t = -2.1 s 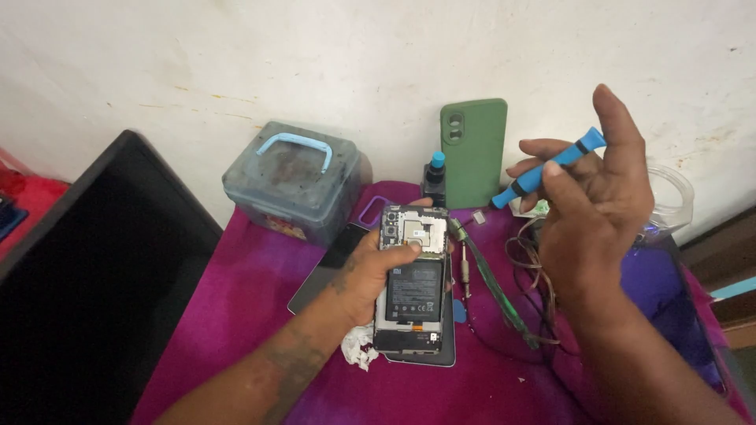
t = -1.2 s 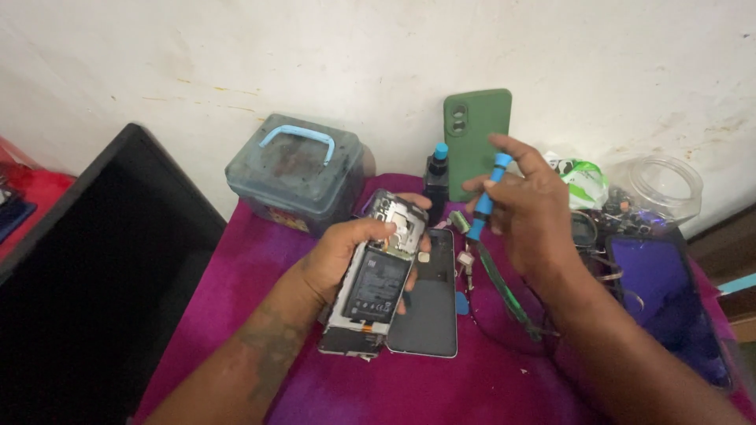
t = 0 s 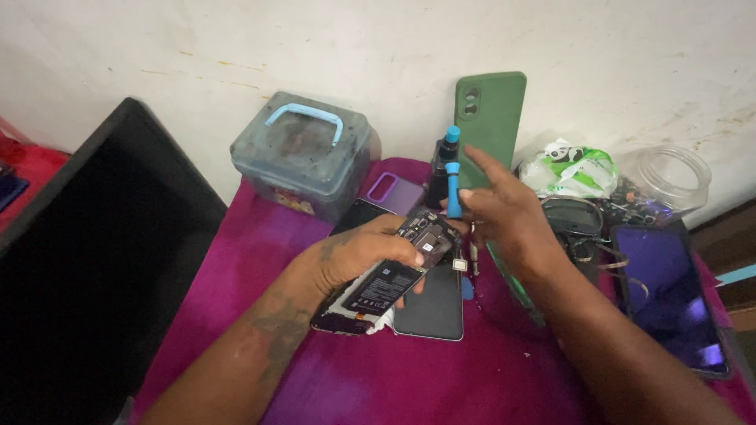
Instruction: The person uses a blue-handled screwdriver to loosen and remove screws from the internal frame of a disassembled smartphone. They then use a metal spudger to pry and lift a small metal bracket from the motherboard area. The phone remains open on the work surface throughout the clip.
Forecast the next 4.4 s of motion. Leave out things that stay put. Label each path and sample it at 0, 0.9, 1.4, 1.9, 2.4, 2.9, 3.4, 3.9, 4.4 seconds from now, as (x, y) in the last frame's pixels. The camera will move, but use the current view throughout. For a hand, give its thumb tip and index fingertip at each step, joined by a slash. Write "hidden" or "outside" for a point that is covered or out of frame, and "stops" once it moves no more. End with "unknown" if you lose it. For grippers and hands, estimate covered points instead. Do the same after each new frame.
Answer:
opened smartphone with exposed battery: (387, 275) (373, 271) (371, 274) (380, 283) (383, 273) (386, 268) (391, 271) stops
blue-handled screwdriver: (454, 203) (434, 195) (434, 196) (446, 205) (465, 189) (546, 161) (515, 202) (508, 201) (506, 198)
small square metal bracket: (459, 264) (443, 253) (444, 257) (452, 272) (449, 256) (479, 205) (445, 216) hidden hidden
left hand: (418, 267)/(426, 272) (413, 260)/(424, 266) (415, 263)/(422, 265) (409, 279)/(427, 278) (406, 265)/(432, 260) (410, 234)/(452, 200) (412, 229)/(447, 198) (411, 232)/(449, 202) (413, 234)/(453, 205)
right hand: (463, 195)/(465, 152) (440, 293)/(439, 214) (470, 286)/(436, 212) (490, 215)/(476, 177) (464, 184)/(486, 121) (559, 151)/(595, 84) (521, 197)/(560, 160) (515, 196)/(550, 158) (515, 193)/(546, 156)

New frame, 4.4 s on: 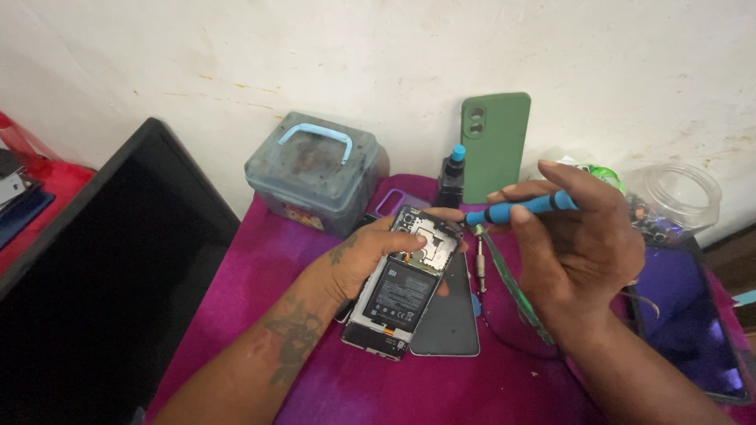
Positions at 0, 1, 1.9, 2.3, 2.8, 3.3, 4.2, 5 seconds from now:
opened smartphone with exposed battery: (399, 283) (400, 285) (413, 291) stops
blue-handled screwdriver: (512, 210) (483, 229) (497, 214) (501, 216) (496, 219) (499, 218) (495, 221) (487, 219)
right hand: (520, 205)/(549, 171) (489, 234)/(499, 205) (496, 209)/(529, 174) (500, 214)/(544, 174) (495, 216)/(529, 184) (496, 215)/(535, 183) (491, 217)/(524, 184) (488, 215)/(509, 178)

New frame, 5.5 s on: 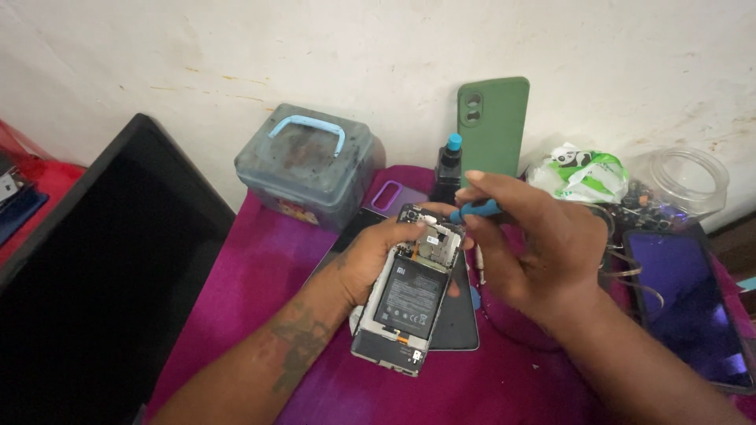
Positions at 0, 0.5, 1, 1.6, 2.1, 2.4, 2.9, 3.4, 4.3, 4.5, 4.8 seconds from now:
blue-handled screwdriver: (471, 211) (477, 212) (478, 216) (478, 205) (476, 204) (473, 205) (479, 201) (482, 202) (482, 193) (482, 200) (487, 196)
left hand: (425, 230)/(454, 214) (432, 245)/(458, 215) stops
right hand: (473, 213)/(479, 177) (475, 204)/(486, 176) (477, 203)/(484, 181) (486, 205)/(483, 170) (480, 203)/(488, 160) (480, 195)/(492, 152) (481, 201)/(493, 161) (485, 194)/(506, 146) (486, 193)/(510, 129) (481, 199)/(504, 139) (490, 196)/(513, 131)

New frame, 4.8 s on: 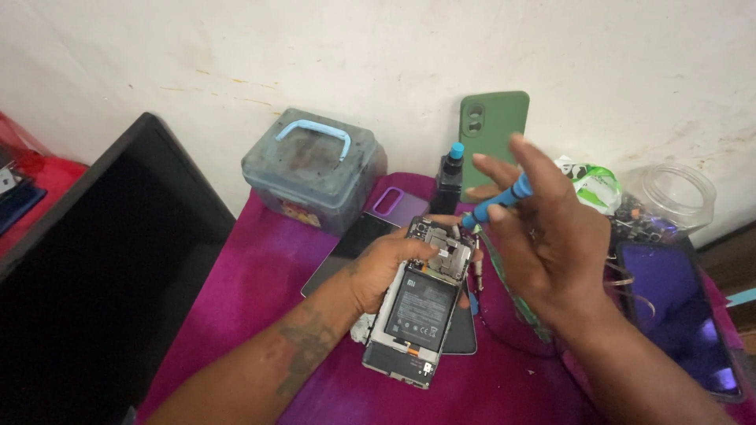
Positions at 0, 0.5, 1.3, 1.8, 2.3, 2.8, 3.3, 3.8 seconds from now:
blue-handled screwdriver: (491, 207) (490, 205) (488, 208) (483, 214) (476, 222) (482, 218) (474, 225) (481, 218)
left hand: (435, 255)/(462, 224) (433, 253)/(463, 224) (434, 251)/(462, 223) (405, 201)/(461, 221) stops
right hand: (493, 207)/(517, 146) (493, 210)/(519, 147) (491, 210)/(517, 150) (484, 214)/(510, 164) (476, 215)/(480, 184) (487, 218)/(510, 170) (476, 223)/(481, 193) (486, 219)/(509, 170)

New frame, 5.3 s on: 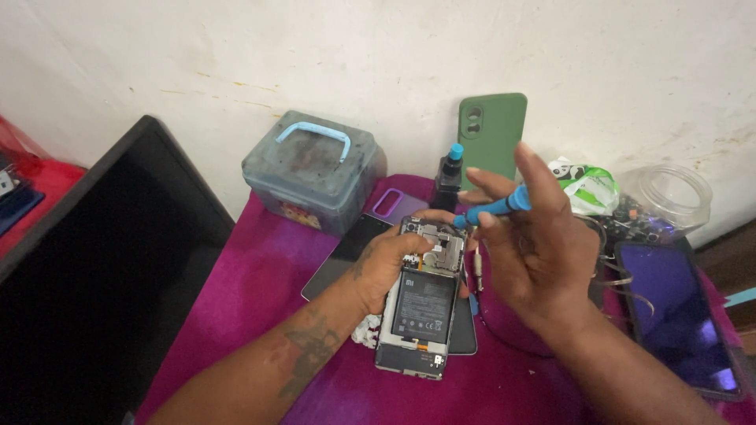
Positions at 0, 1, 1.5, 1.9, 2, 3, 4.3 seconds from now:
opened smartphone with exposed battery: (422, 297) (421, 297) (420, 297) (419, 296) (420, 296) (419, 297) (403, 295)
blue-handled screwdriver: (484, 211) (468, 218) (476, 215) (482, 214) (490, 212) (541, 175) (506, 197)
right hand: (486, 215)/(522, 155) (473, 215)/(472, 187) (486, 214)/(497, 167) (492, 214)/(511, 161) (497, 211)/(524, 157) (565, 158)/(601, 101) (522, 177)/(538, 130)

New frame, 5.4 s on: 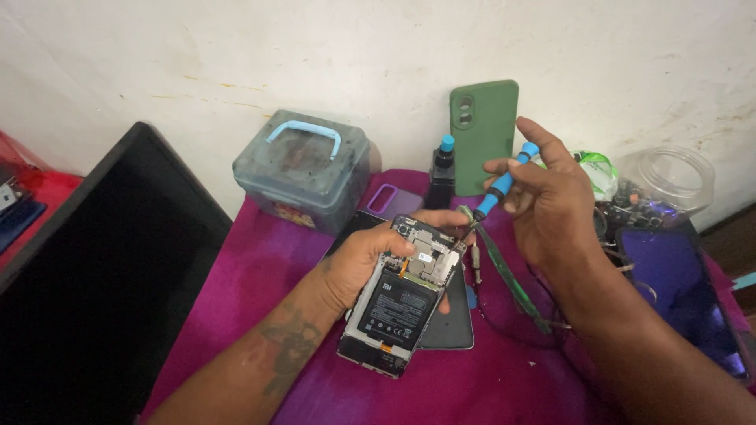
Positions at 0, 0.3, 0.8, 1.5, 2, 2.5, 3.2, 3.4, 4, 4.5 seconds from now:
blue-handled screwdriver: (499, 188) (498, 189) (496, 191) (530, 169) (512, 194) (508, 199) (510, 196) (508, 198) (507, 193) (511, 192)
left hand: (412, 252)/(466, 221) (414, 257)/(474, 220) (415, 264)/(478, 237) (410, 238)/(455, 211) (410, 230)/(444, 208) (420, 238)/(451, 213) (421, 240)/(453, 213) (421, 239)/(455, 213) (416, 231)/(449, 214) (415, 227)/(448, 214)
right hand: (512, 162)/(518, 121) (509, 167)/(510, 125) (503, 167)/(505, 131) (541, 149)/(564, 101) (518, 187)/(565, 135) (512, 196)/(558, 145) (518, 191)/(561, 138) (514, 192)/(559, 138) (513, 185)/(553, 136) (515, 184)/(558, 133)

